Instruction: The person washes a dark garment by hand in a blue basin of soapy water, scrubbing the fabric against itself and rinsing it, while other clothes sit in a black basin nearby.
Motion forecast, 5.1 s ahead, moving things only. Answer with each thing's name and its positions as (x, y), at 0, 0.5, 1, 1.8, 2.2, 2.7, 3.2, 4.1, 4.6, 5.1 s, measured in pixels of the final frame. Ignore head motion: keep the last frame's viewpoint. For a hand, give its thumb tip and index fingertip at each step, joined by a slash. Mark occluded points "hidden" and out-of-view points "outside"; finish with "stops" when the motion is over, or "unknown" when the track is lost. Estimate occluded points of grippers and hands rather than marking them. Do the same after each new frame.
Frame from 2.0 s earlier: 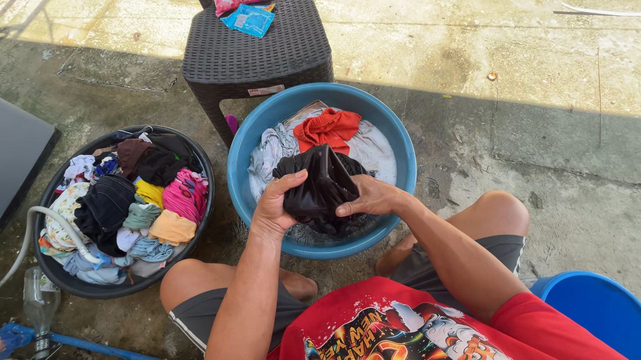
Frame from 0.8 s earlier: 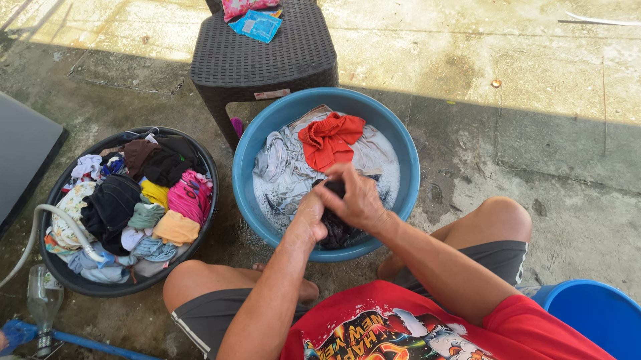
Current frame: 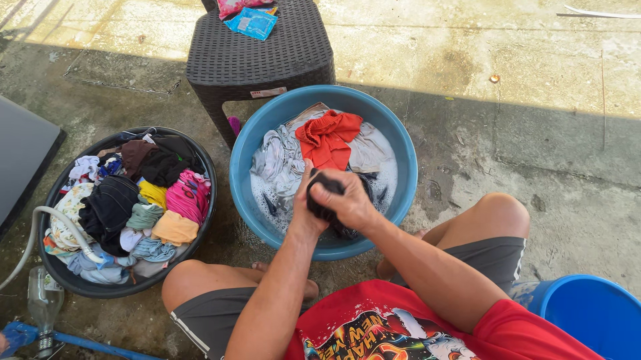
wet black garment: (329, 200) (345, 204) (332, 187) (329, 209) (331, 183) (316, 197) (338, 193) (328, 197) (346, 197) (330, 196)
left hand: (314, 166)/(331, 175) (328, 179)/(334, 190) (298, 190)/(306, 190) (314, 190)/(327, 191) (321, 176)/(321, 144) (275, 166)/(281, 160) (323, 241)/(322, 234) (308, 172)/(323, 170) (333, 176)/(340, 190) (296, 185)/(306, 179)
right hand: (313, 191)/(309, 197) (306, 236)/(320, 232) (354, 144)/(365, 143) (341, 192)/(342, 179) (345, 186)/(336, 190) (371, 217)/(374, 190) (348, 223)/(347, 210) (328, 162)/(313, 179) (304, 230)/(324, 232) (364, 173)/(377, 134)

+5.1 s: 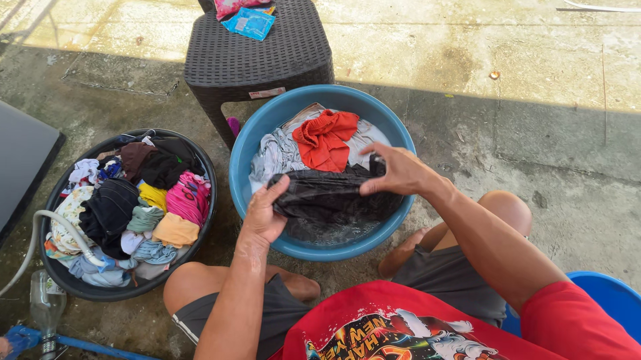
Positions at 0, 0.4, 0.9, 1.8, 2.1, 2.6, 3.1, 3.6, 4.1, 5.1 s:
wet black garment: (329, 196) (331, 192) (354, 191) (343, 216) (344, 190) (318, 189) (349, 194) (353, 194) (337, 199) (341, 209)
left hand: (295, 185)/(304, 178) (307, 170)/(327, 170) (335, 181)/(342, 179) (335, 197)/(336, 193) (350, 221)/(349, 207) (282, 147)/(294, 148) (313, 169)/(336, 169) (331, 184)/(339, 190) (336, 193)/(349, 190) (328, 177)/(343, 181)
right hand: (363, 172)/(376, 133) (337, 169)/(324, 172) (313, 215)/(324, 216) (337, 189)/(325, 173) (334, 136)/(340, 154) (351, 209)/(351, 180) (300, 200)/(306, 201) (306, 210)/(329, 210) (329, 156)/(335, 134) (330, 165)/(340, 170)

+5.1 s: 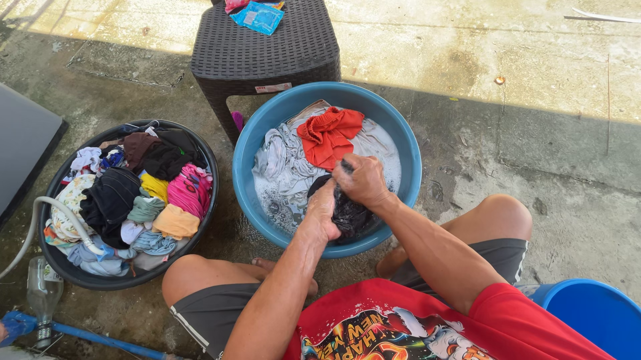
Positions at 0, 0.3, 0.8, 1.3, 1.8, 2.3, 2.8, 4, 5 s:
wet black garment: (345, 208) (354, 195) (344, 200) (341, 195) (340, 194) (334, 180) (339, 189) (321, 184) (325, 192)
left hand: (332, 176)/(346, 180) (330, 172)/(342, 183) (332, 194)/(343, 191) (322, 216)/(331, 193) (317, 170)/(334, 180) (293, 153)/(302, 152) (321, 230)/(308, 217) (276, 170)/(277, 152) (293, 166)/(289, 178)
right hand: (335, 163)/(345, 169) (311, 224)/(329, 221) (366, 142)/(351, 137) (357, 179)/(363, 171) (304, 211)/(317, 204) (358, 138)/(369, 146) (349, 228)/(338, 203) (362, 153)/(371, 143) (342, 185)/(345, 176)

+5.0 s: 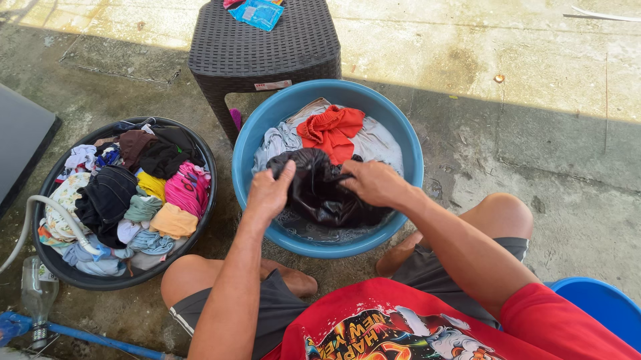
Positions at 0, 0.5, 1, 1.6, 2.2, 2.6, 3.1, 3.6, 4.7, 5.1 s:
wet black garment: (324, 190) (336, 187) (328, 179) (347, 187) (322, 180) (331, 194) (329, 192) (342, 191) (350, 183) (331, 205)
left hand: (292, 163)/(288, 175) (331, 204)/(328, 208) (288, 165)/(302, 165) (325, 182)/(325, 172) (320, 201)/(306, 197) (330, 201)/(329, 200) (311, 211)/(287, 159) (305, 163)/(326, 166) (343, 232)/(345, 222) (312, 190)/(317, 188)
right hand: (342, 183)/(345, 173) (335, 218)/(338, 205) (366, 140)/(336, 142) (297, 220)/(316, 221) (348, 216)/(348, 198) (346, 210)/(340, 201) (366, 183)/(364, 179) (292, 209)/(307, 209) (366, 111)/(354, 129) (345, 183)/(347, 168)

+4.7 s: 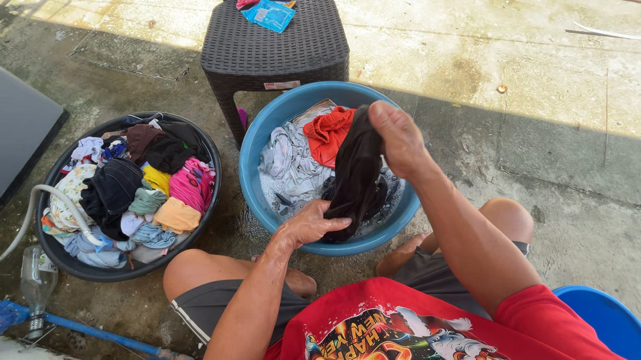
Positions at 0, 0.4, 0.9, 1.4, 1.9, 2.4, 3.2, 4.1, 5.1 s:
wet black garment: (357, 178) (337, 200) (348, 202) (356, 191) (361, 206) (349, 206) (326, 183) (317, 195) (320, 195)
left hand: (348, 227)/(349, 218) (319, 185)/(323, 183) (341, 215)/(334, 217) (341, 223)/(342, 198) (328, 179)/(343, 183) (335, 181)/(353, 188) (307, 173)/(320, 162) (336, 183)/(349, 190) (289, 166)/(308, 163)
right hand: (377, 106)/(364, 124) (352, 179)/(354, 164) (342, 246)/(344, 209) (362, 160)/(357, 160) (322, 188)/(333, 190) (336, 150)/(350, 160) (342, 211)/(341, 196) (320, 193)/(335, 197) (355, 202)/(353, 191)

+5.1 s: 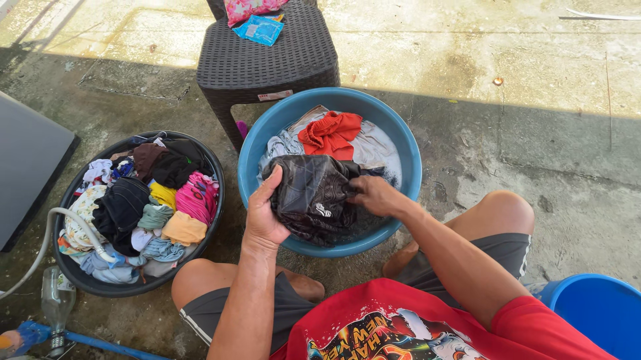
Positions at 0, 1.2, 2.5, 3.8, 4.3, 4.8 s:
wet black garment: (312, 196) (319, 210) (339, 194) (342, 206) (337, 196) (332, 192)
left hand: (278, 168)/(297, 165) (291, 171)/(297, 175) (339, 191)/(338, 197) (336, 176)/(355, 188) (309, 174)/(310, 172) (324, 236)/(322, 229)
right hand: (349, 202)/(346, 191) (340, 204)/(337, 201) (367, 134)/(378, 142) (330, 164)/(341, 168) (374, 137)/(390, 130) (356, 223)/(353, 215)

